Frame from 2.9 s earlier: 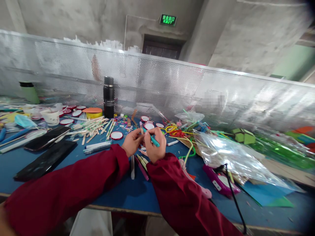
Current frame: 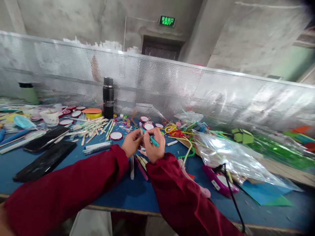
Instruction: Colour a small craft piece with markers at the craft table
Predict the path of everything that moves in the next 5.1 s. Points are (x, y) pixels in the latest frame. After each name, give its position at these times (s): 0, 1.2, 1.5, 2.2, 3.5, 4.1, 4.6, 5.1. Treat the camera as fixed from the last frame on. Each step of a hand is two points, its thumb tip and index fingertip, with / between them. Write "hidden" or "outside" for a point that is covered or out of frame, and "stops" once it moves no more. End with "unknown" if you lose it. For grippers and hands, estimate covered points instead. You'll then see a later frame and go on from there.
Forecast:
left hand: (149, 135)/(143, 138) (148, 135)/(145, 137) (147, 133)/(144, 138) (148, 137)/(146, 139) (143, 135)/(141, 139) (145, 136)/(142, 139) (142, 135)/(141, 139) (142, 135)/(141, 138)

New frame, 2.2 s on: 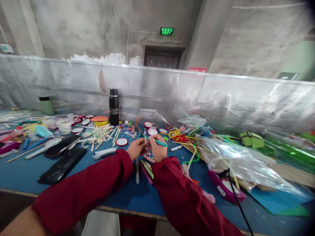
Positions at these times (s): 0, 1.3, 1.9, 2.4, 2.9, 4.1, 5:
left hand: (152, 143)/(150, 144) (147, 141)/(145, 145) (149, 142)/(146, 145) (146, 141)/(145, 145) stops

